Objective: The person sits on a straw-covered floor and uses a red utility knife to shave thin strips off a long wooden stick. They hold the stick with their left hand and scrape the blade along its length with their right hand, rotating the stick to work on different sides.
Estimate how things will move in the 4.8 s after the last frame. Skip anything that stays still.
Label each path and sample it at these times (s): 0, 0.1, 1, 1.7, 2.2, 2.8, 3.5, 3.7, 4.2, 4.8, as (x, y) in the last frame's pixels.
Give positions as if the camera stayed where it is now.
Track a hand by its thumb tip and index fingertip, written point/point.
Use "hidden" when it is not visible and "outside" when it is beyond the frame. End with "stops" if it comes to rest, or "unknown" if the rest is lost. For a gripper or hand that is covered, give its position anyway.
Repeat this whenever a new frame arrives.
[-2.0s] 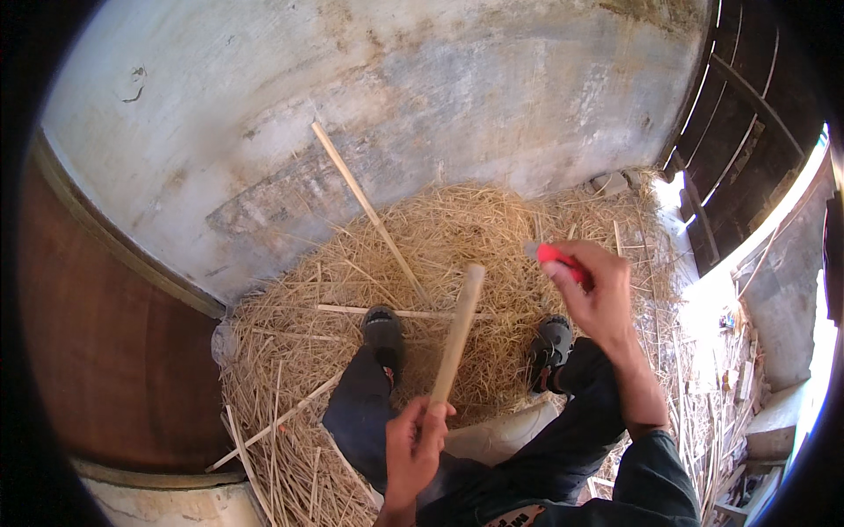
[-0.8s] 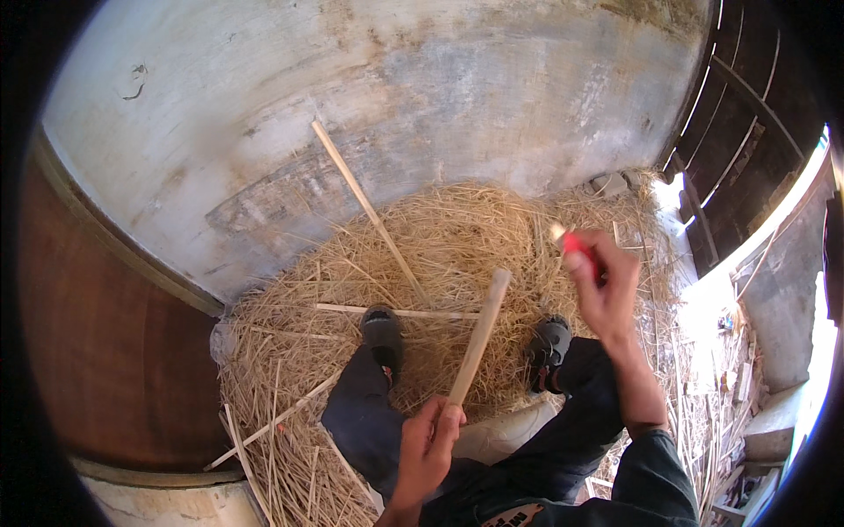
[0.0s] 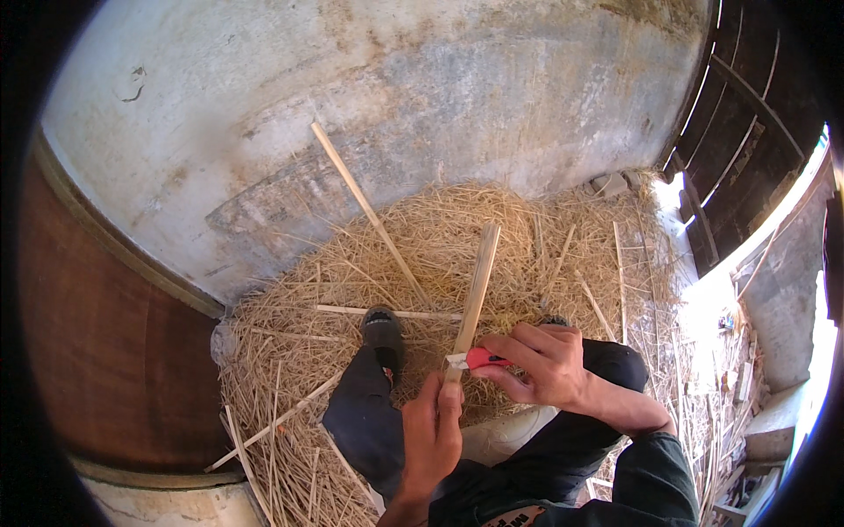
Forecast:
long bamboo stick: (466, 336) (465, 336) (459, 354) (464, 337) (491, 370) (468, 336) (485, 381) (458, 363) (488, 347) (493, 328)
red utility knife: (488, 358) (488, 359) (540, 304) (489, 352) (569, 249) (489, 354) (574, 237) (559, 251) (550, 282) (614, 238)
left hand: (450, 381)/(456, 398) (449, 382)/(456, 399) (438, 400)/(455, 417) (452, 378)/(457, 389) (463, 417)/(470, 431) (454, 381)/(462, 392) (462, 423)/(466, 437) (449, 398)/(451, 406) (481, 391)/(461, 375) (399, 422)/(391, 415)
right hand: (479, 372)/(484, 343) (480, 372)/(485, 343) (524, 311)/(529, 291) (477, 367)/(482, 342) (555, 250)/(562, 238) (478, 369)/(484, 344) (561, 238)/(569, 234) (545, 253)/(550, 247) (524, 271)/(507, 284) (611, 208)/(585, 210)

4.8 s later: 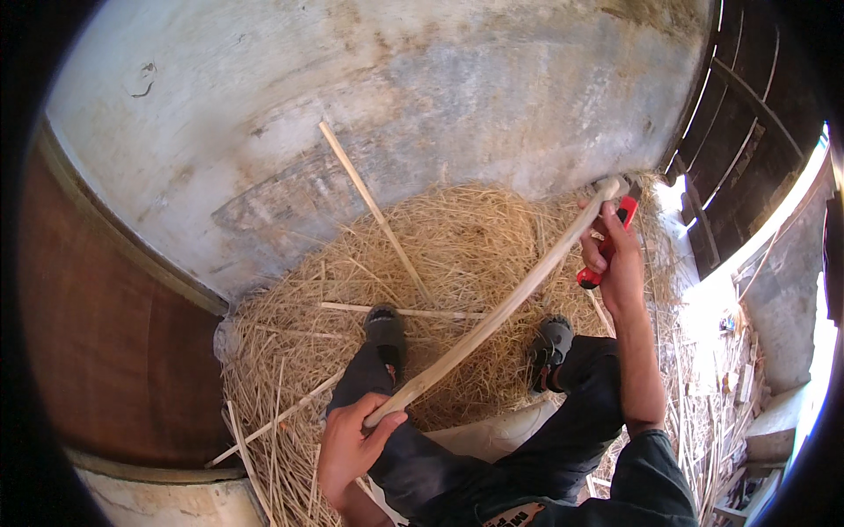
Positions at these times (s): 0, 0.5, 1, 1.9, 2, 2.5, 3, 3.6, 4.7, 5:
long bamboo stick: (494, 320) (528, 254) (551, 257) (543, 242) (543, 242) (530, 259) (528, 267) (524, 315) (518, 245) (523, 251)
red utility knife: (612, 233) (563, 301) (555, 313) (524, 346) (522, 346) (523, 341) (531, 328) (572, 277) (514, 360) (516, 362)
left hand: (402, 415)/(394, 408) (460, 388)/(474, 380) (478, 379)/(498, 375) (483, 371)/(483, 357) (482, 372)/(481, 357) (470, 386)/(465, 369) (463, 397)/(460, 383) (452, 421)/(470, 427) (478, 385)/(484, 407) (476, 393)/(477, 419)
right hand: (608, 204)/(584, 207) (545, 294)/(524, 275) (516, 325)/(502, 315) (507, 358)/(513, 330) (506, 358)/(512, 332) (509, 351)/(514, 327) (520, 331)/(526, 310) (559, 286)/(562, 264) (500, 371)/(507, 348) (505, 369)/(511, 349)

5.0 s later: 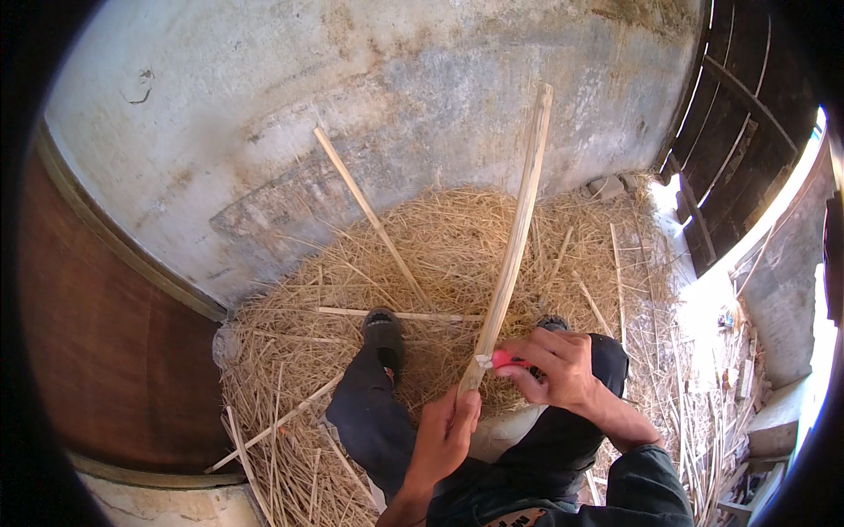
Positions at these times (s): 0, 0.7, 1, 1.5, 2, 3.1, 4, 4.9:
long bamboo stick: (516, 250) (514, 319) (473, 292) (449, 230) (467, 297) (511, 189) (513, 200) (512, 239)
red utility knife: (512, 360) (575, 223) (580, 222) (512, 307) (543, 263) (506, 346) (506, 348) (530, 312)
left hand: (472, 392)/(474, 417) (468, 439)/(467, 460) (450, 412)/(461, 431) (512, 366)/(506, 352) (391, 357)/(365, 341) (474, 365)/(476, 368) (474, 370)/(473, 389) (469, 391)/(470, 409)
right hand: (501, 367)/(505, 347) (565, 221)/(568, 212) (562, 224)/(559, 217) (486, 319)/(480, 307) (537, 278)/(529, 262) (496, 364)/(500, 331) (496, 361)/(501, 333) (512, 322)/(517, 298)

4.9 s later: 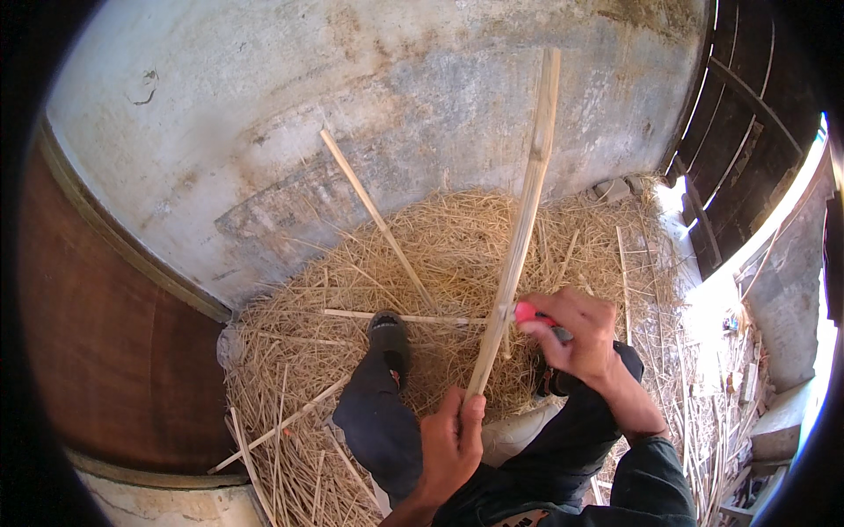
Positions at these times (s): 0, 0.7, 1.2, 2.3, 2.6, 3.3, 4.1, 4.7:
long bamboo stick: (520, 244) (530, 284) (516, 288) (512, 300) (507, 298) (501, 292) (500, 303) (510, 343)
red utility knife: (538, 318) (571, 244) (550, 285) (548, 294) (547, 292) (544, 287) (537, 291) (564, 337)
thin curled bamboo shaving: (508, 337) (555, 303) (515, 380) (542, 390) (546, 374) (534, 364) (577, 360) hidden
left hand: (476, 396)/(476, 414) (483, 423)/(478, 438) (474, 387)/(486, 384) (472, 402)/(473, 405) (467, 394)/(468, 401) (465, 380)/(474, 396) (465, 378)/(460, 375) (428, 407)/(424, 403)
right hand: (519, 328)/(525, 304) (558, 247)/(564, 231) (534, 292)/(544, 268) (532, 304)/(546, 281) (531, 301)/(543, 277) (524, 306)/(530, 288) (519, 298)/(515, 282) (565, 347)/(542, 341)

